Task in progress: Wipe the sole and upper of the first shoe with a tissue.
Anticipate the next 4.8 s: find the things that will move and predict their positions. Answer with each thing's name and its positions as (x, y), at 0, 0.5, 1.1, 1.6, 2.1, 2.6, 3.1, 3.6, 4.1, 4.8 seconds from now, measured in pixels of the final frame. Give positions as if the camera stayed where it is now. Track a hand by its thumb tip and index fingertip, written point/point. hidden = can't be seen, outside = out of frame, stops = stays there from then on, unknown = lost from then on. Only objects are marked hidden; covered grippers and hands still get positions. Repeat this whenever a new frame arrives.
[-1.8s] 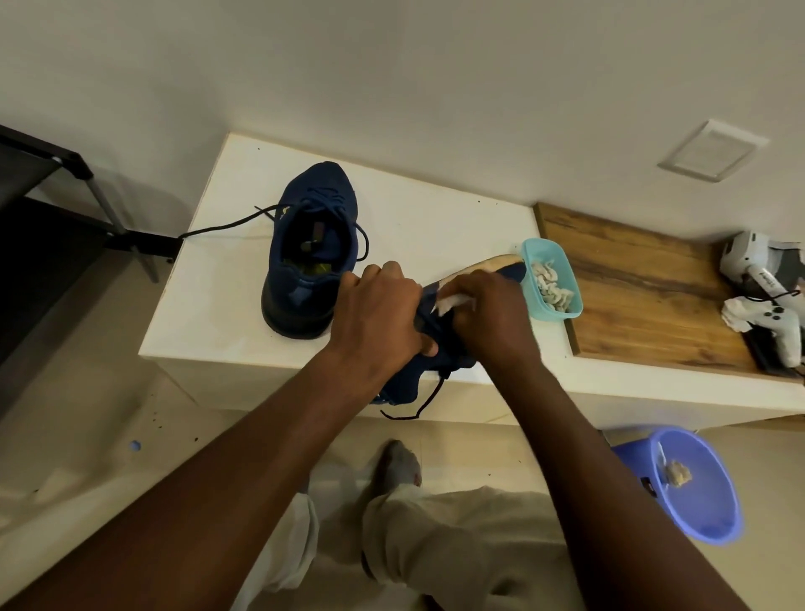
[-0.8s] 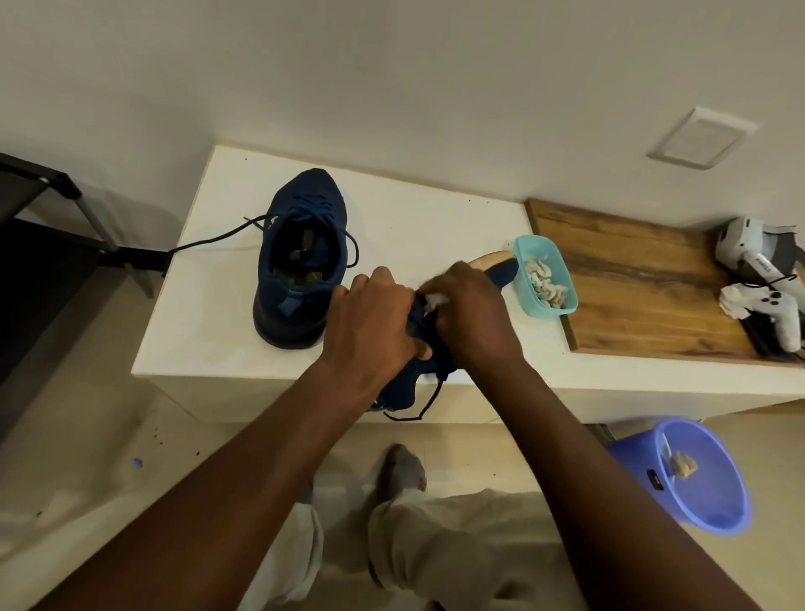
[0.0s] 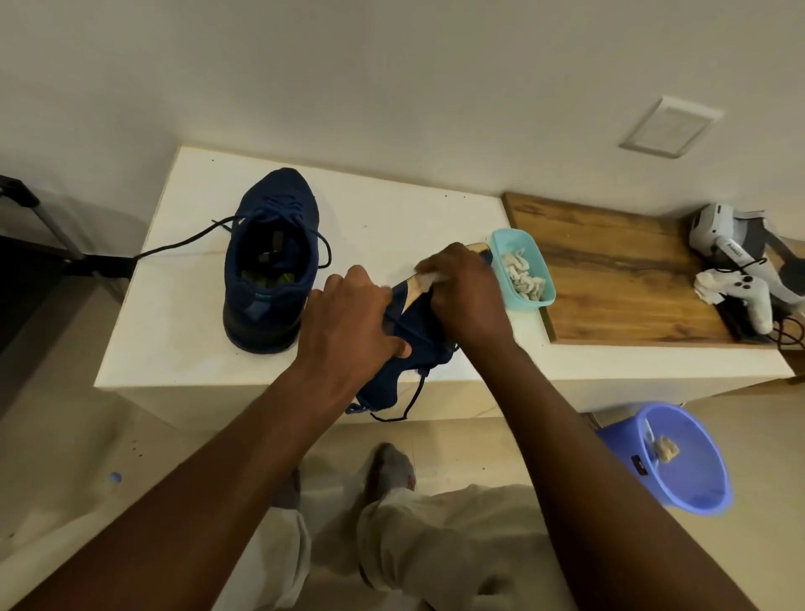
small crumpled white tissue: (426, 278) (470, 260) (411, 301) (429, 296) (437, 264) (444, 272) (457, 260) (432, 275) (466, 259) (504, 248)
left hand: (414, 346)/(386, 312) (415, 342)/(387, 304) (413, 343)/(387, 310) (411, 341)/(385, 309) (411, 341)/(385, 310) (412, 341)/(387, 304) (416, 341)/(391, 302) (412, 341)/(385, 310) (415, 342)/(386, 307) (419, 345)/(397, 298)
right hand: (445, 282)/(423, 272) (484, 269)/(466, 249) (419, 302)/(411, 305) (440, 301)/(424, 296) (441, 272)/(429, 275) (453, 279)/(436, 271) (463, 270)/(446, 256) (439, 281)/(428, 277) (475, 269)/(461, 259) (508, 253)/(510, 247)

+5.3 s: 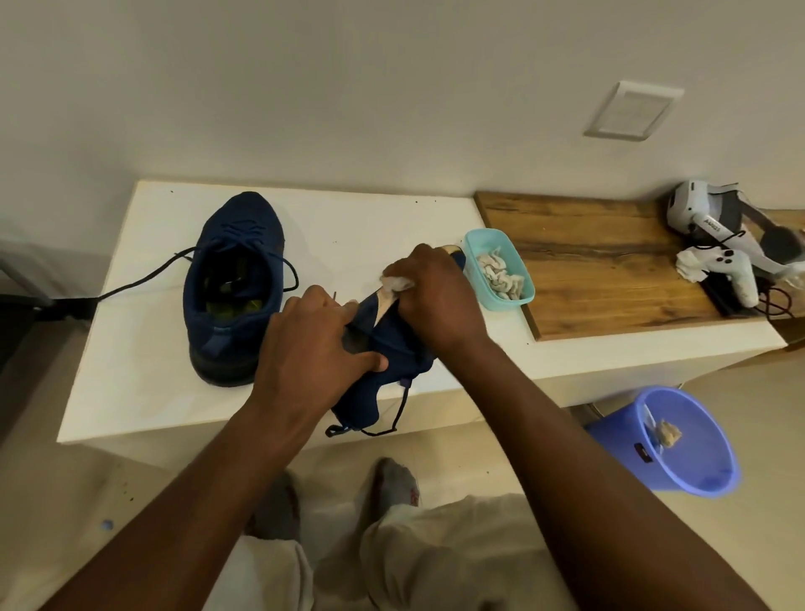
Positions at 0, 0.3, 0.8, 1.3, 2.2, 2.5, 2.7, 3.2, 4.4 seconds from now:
navy sneaker with tan sole trim: (386, 335) (384, 340) (376, 336) (373, 334) (366, 334) (368, 331) (368, 332) (367, 330) (381, 324)
small crumpled white tissue: (396, 283) (405, 278) (367, 313) (369, 313) (356, 336) (350, 345) (376, 312) (376, 311) (378, 297)
left hand: (388, 359)/(356, 328) (369, 340)/(367, 341) (344, 390)/(338, 351) (338, 389)/(336, 331) (323, 388)/(331, 325) (324, 387)/(329, 327) (326, 386)/(332, 325) (326, 382)/(335, 318) (333, 377)/(341, 326)
right hand: (405, 293)/(396, 301) (413, 290)/(401, 295) (370, 312)/(374, 334) (392, 326)/(373, 315) (367, 351)/(358, 336) (360, 350)/(347, 335) (386, 318)/(371, 309) (382, 318)/(367, 305) (388, 293)/(373, 297)

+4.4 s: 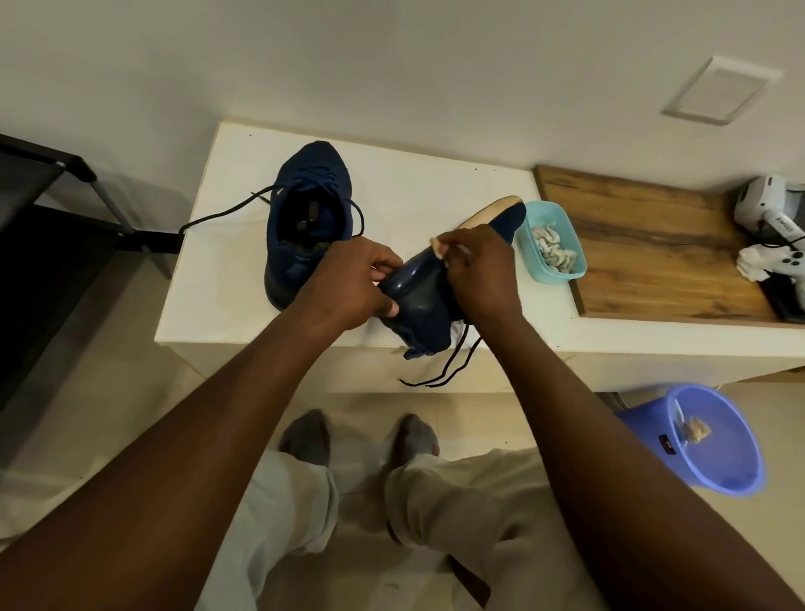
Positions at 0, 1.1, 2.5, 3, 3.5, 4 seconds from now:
navy sneaker with tan sole trim: (443, 273) (467, 259) (458, 264) (462, 261) stops
small crumpled white tissue: (441, 248) (431, 276) (453, 235) (422, 262) (435, 275) (437, 279)
left hand: (393, 316)/(404, 271) (424, 285)/(410, 233) (418, 284)/(422, 280) stops
right hand: (453, 246)/(436, 249) (440, 272)/(430, 268) (472, 241)/(455, 232) (425, 268)/(419, 275) (440, 282)/(432, 280) (453, 277)/(440, 278)

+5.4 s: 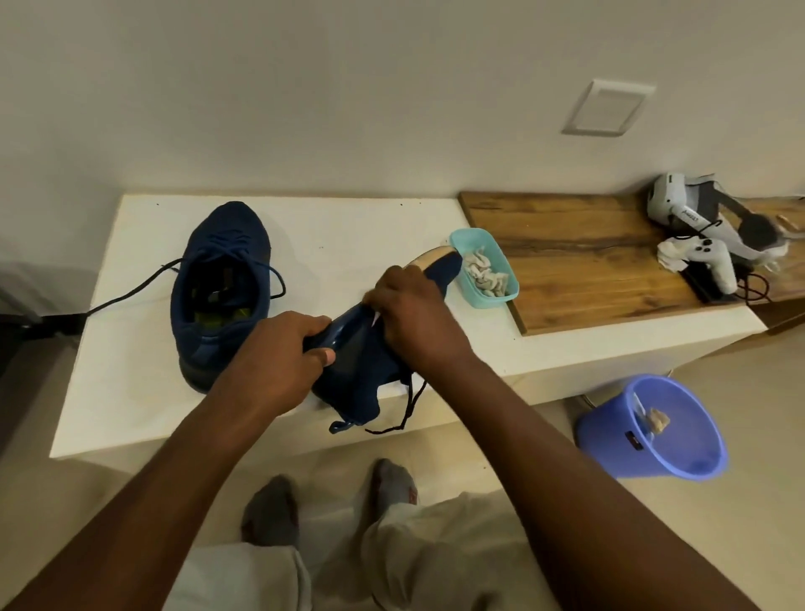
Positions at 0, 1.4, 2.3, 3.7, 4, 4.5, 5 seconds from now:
navy sneaker with tan sole trim: (377, 338) (394, 328) (388, 331) (376, 333) stops
small crumpled white tissue: hidden (417, 264) (467, 262) (415, 298) (404, 310) (437, 289) (407, 326)
left hand: (329, 349)/(342, 332) (384, 369)/(366, 301) stops
right hand: (392, 316)/(373, 305) (442, 269)/(419, 257) (474, 268)/(468, 255) (430, 302)/(419, 295) (417, 308)/(405, 305) (448, 293)/(440, 288) (416, 330)/(405, 331)

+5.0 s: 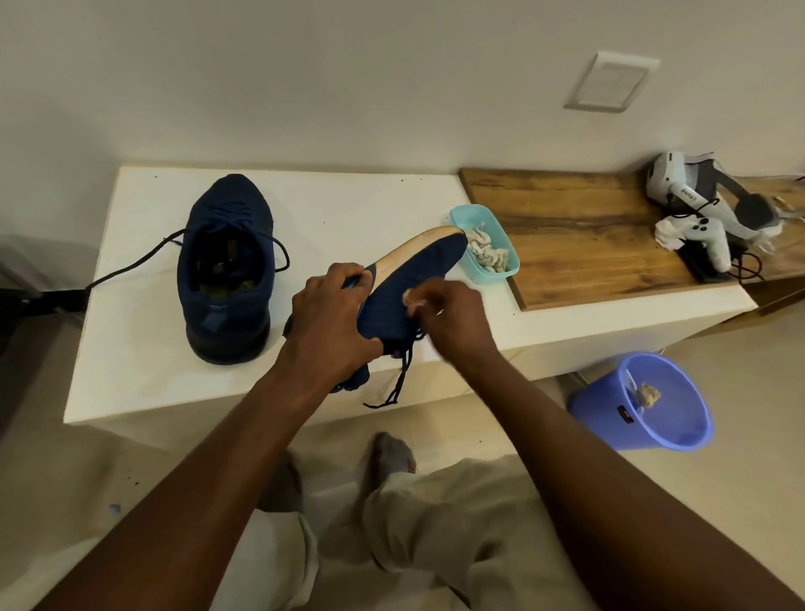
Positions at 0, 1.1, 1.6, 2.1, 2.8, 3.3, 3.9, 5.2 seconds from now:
small crumpled white tissue: (410, 299) (414, 278) (373, 282) (401, 292) (391, 290) (438, 245) (425, 246) (404, 286)
left hand: (383, 342)/(369, 275) (382, 340)/(369, 273) (384, 338)/(371, 276) (382, 340)/(369, 276) (381, 341)/(369, 277) (379, 339)/(368, 274) (385, 341)/(371, 271) (391, 301)/(372, 325)
right hand: (419, 303)/(408, 304) (426, 283)/(413, 278) (393, 284)/(376, 286) (416, 297)/(402, 292) (406, 294)/(391, 291) (454, 255)/(439, 244) (432, 249)/(427, 239) (402, 282)/(400, 285)

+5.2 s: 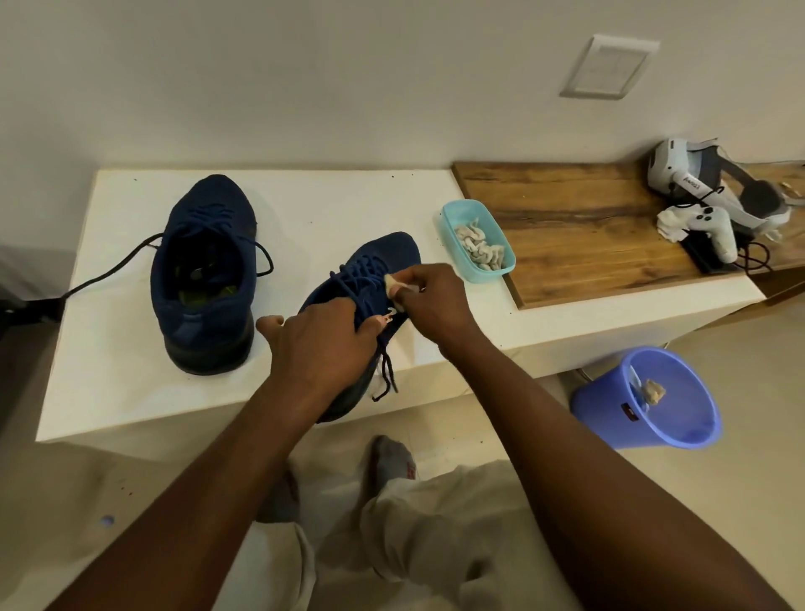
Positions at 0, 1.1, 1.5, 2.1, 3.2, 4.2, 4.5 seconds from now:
navy sneaker with tan sole trim: (360, 312) (339, 312) stops
small crumpled white tissue: (394, 287) (372, 278) (388, 276) (351, 310) (329, 289) (351, 286) (388, 274)
left hand: (378, 305)/(359, 330) (327, 298)/(335, 302) (333, 302)/(337, 302) (335, 307)/(342, 308) (332, 318)/(344, 311) (329, 322)/(342, 304) (338, 325)/(345, 309)
right hand: (391, 284)/(389, 287) (390, 281)/(371, 274) (405, 282)/(386, 274) (371, 311)/(348, 302) (349, 296)/(330, 290) (370, 291)/(343, 284) (400, 284)/(385, 275)

